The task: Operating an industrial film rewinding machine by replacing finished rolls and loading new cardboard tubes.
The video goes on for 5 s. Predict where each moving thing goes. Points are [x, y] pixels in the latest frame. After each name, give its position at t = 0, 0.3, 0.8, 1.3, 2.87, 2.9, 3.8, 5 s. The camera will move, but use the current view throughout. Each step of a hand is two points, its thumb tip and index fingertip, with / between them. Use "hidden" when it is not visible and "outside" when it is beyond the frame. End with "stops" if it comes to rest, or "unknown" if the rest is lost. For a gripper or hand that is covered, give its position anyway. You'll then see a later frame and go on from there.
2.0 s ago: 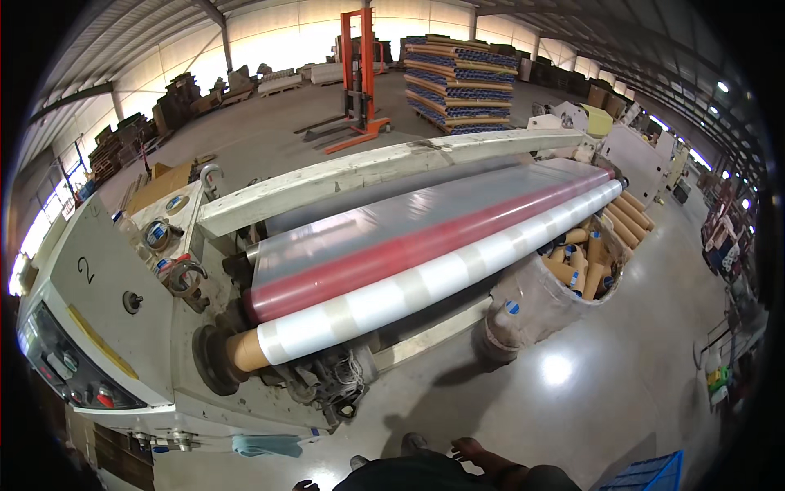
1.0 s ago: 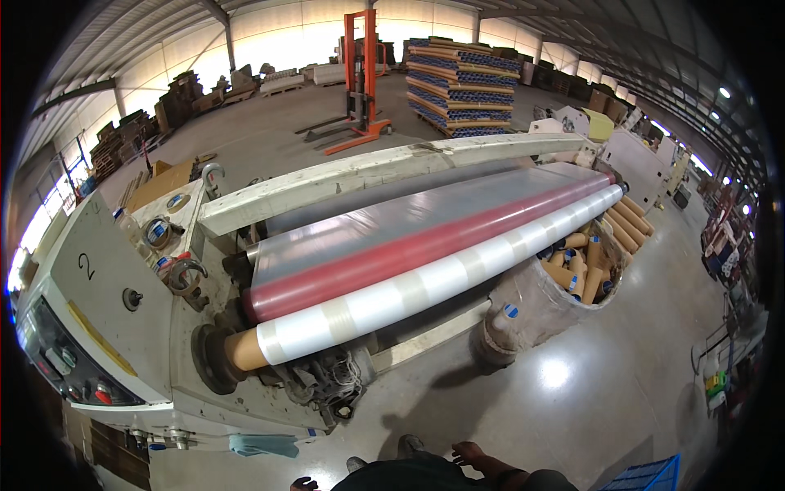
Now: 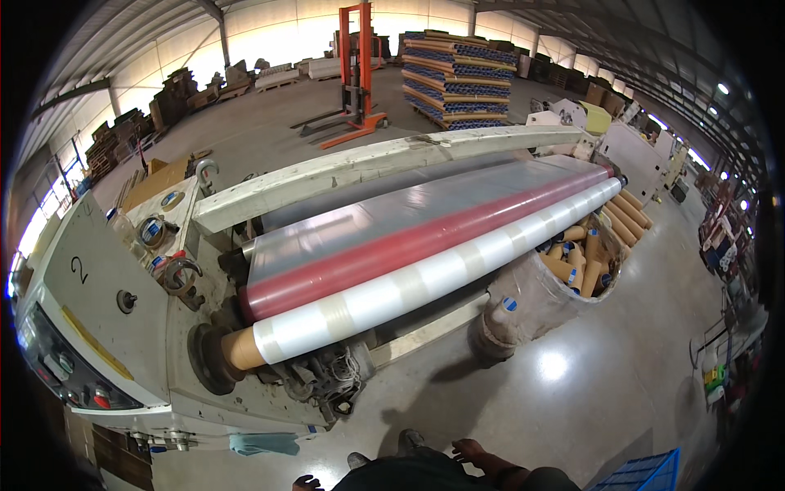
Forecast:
blue valve lever: [158, 448] [158, 448] [158, 448] [158, 448] [158, 448] [158, 448] [139, 452] hidden
left hand: [315, 480]/[312, 475] [316, 483]/[312, 476] outside/[308, 484] [296, 489]/[297, 486] outside/[198, 487] [189, 486]/[188, 481] [151, 443]/[147, 439] [150, 443]/[148, 438]
right hand: [453, 442]/[452, 447] [453, 442]/[453, 447] [445, 445]/[446, 448] [433, 454]/[434, 458] [428, 441]/[428, 444] [430, 438]/[429, 441] [170, 461]/[157, 446] [165, 450]/[166, 447]

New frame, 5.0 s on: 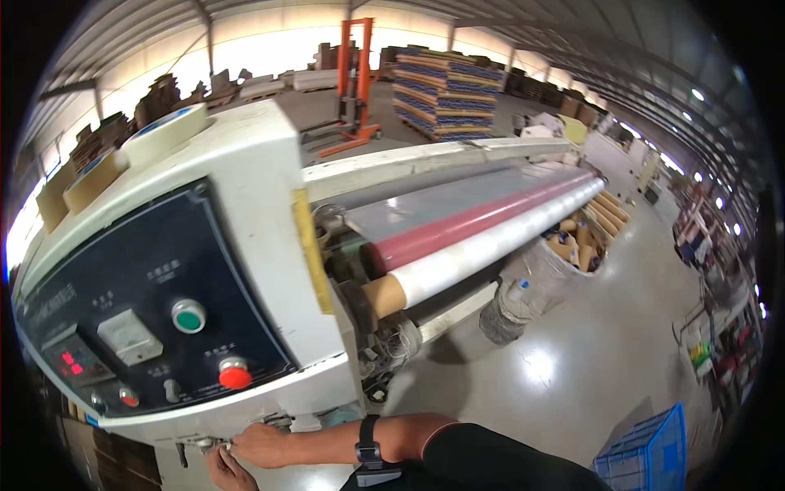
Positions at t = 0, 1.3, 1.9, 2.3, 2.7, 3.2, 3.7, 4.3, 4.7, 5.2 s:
white plastic film roll: [515, 231] [521, 230] [518, 251] [506, 271] [468, 292] [468, 292] [468, 292] [517, 275] [529, 264] [515, 264]
small cutter blade: hidden hidden [490, 150] [481, 154] [490, 189] [406, 257] hidden hidden hidden [564, 154]
clear plastic film sheet: [478, 199] [478, 199] [478, 199] [478, 199] [443, 216] [442, 218] [450, 216] [463, 220] stops
left hand: [227, 449]/[221, 443] [476, 294]/[481, 251] [481, 272]/[468, 240] [475, 281]/[456, 248] [403, 267]/[394, 262] [369, 277]/[363, 274] [373, 272]/[366, 265] [362, 286]/[354, 289] [448, 253]/[440, 252] [475, 235]/[468, 233]
right hand: [248, 453]/[247, 450] [540, 340]/[536, 334] [522, 173]/[518, 175] [473, 154]/[475, 159] [480, 189]/[481, 194] [409, 249]/[405, 250] [395, 271]/[391, 274] [554, 201]/[553, 201] [592, 182]/[592, 182] [564, 158]/[561, 158]

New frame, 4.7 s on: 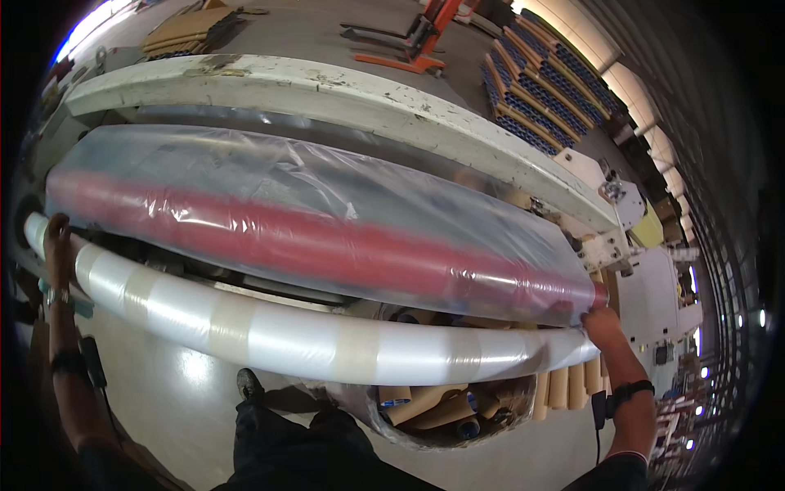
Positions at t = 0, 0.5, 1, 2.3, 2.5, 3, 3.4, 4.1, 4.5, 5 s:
white plastic film roll: [288, 340] [216, 317] [164, 283] [269, 326] [302, 338] [452, 336] [534, 340] [609, 326] [605, 332] [648, 347]
small cutter blade: hidden [524, 214] [225, 88] hidden hidden hidden hidden hidden hidden hidden
left hand: [63, 225]/[64, 218] [79, 226]/[78, 217] [62, 268]/[79, 246] [46, 252]/[47, 239] [53, 266]/[61, 250] [126, 310]/[140, 275] [268, 325]/[273, 284] [553, 345]/[542, 324] [603, 344]/[596, 330] [662, 361]/[662, 341]
right hand: [587, 323]/[588, 322] [535, 228]/[532, 221] [255, 104]/[265, 97] [290, 377]/[294, 308] [307, 388]/[314, 320] [482, 375]/[504, 328] [563, 361]/[581, 333] [628, 340]/[621, 322] [644, 342]/[638, 331] [652, 373]/[651, 362]

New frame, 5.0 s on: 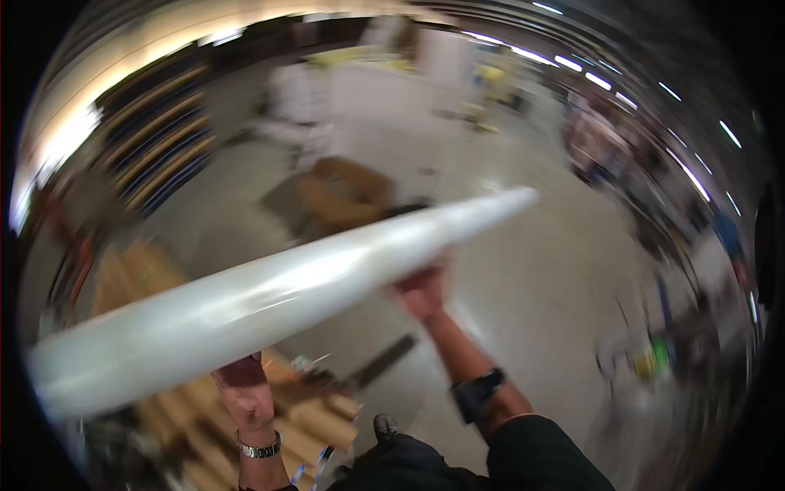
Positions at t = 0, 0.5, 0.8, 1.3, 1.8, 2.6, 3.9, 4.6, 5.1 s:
white plastic film roll: [325, 276] [521, 459] [670, 483] hidden hidden hidden hidden hidden hidden
long brown cardboard tube: hidden hidden hidden hidden hidden hidden [192, 485] [175, 382] outside
right hand: [439, 256]/[405, 250] [469, 485]/[542, 458] outside unknown

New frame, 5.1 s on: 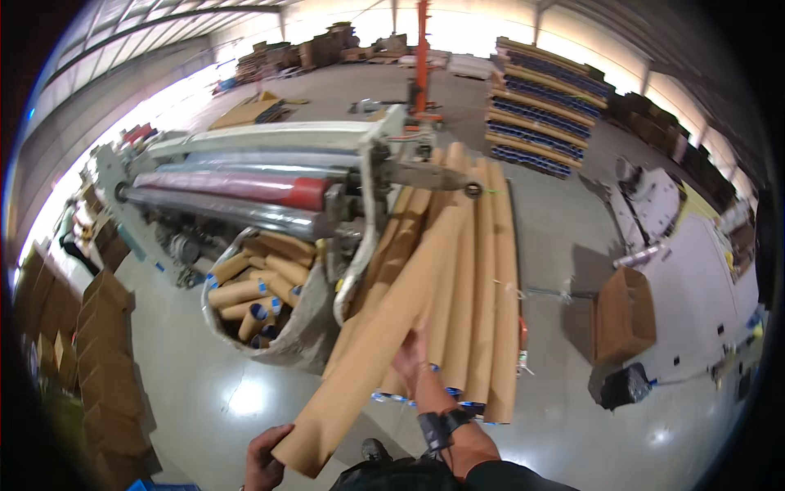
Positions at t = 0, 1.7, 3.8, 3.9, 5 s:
long brown cardboard tube: [386, 329] [456, 291] [263, 235] [261, 231] [193, 220]
left hand: [290, 448]/[287, 425] [287, 277]/[283, 262] [202, 211]/[201, 187] [206, 212]/[204, 185] [128, 243]/[125, 237]
right hand: [418, 318]/[392, 311] [513, 272]/[523, 270] [274, 233]/[272, 198] [264, 231]/[263, 196] [149, 186]/[155, 175]

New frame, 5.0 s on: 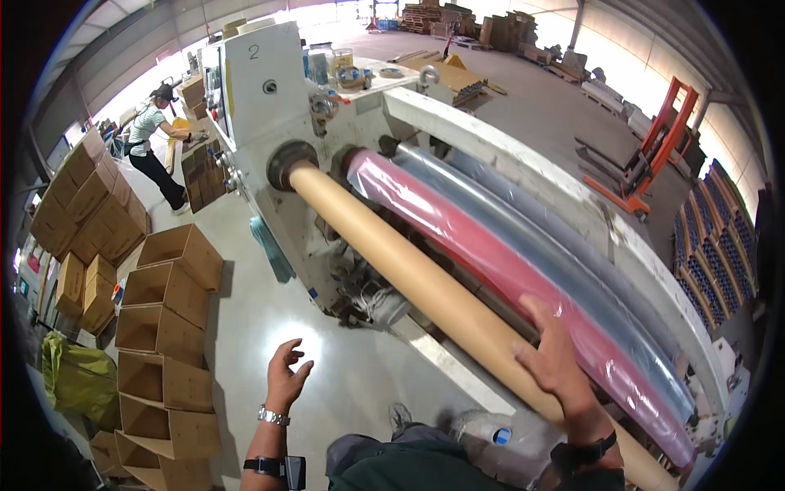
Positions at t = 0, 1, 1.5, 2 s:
long brown cardboard tube: [444, 301] [490, 358] stops
clear plastic film sheet: [503, 252] [469, 215] [457, 221] [503, 250]
left hand: [310, 365]/[300, 342] [232, 193]/[223, 180] [197, 178]/[197, 174] unknown
right hand: [514, 348]/[528, 301] [459, 249]/[487, 228] [441, 233]/[471, 220] [452, 243]/[490, 228]

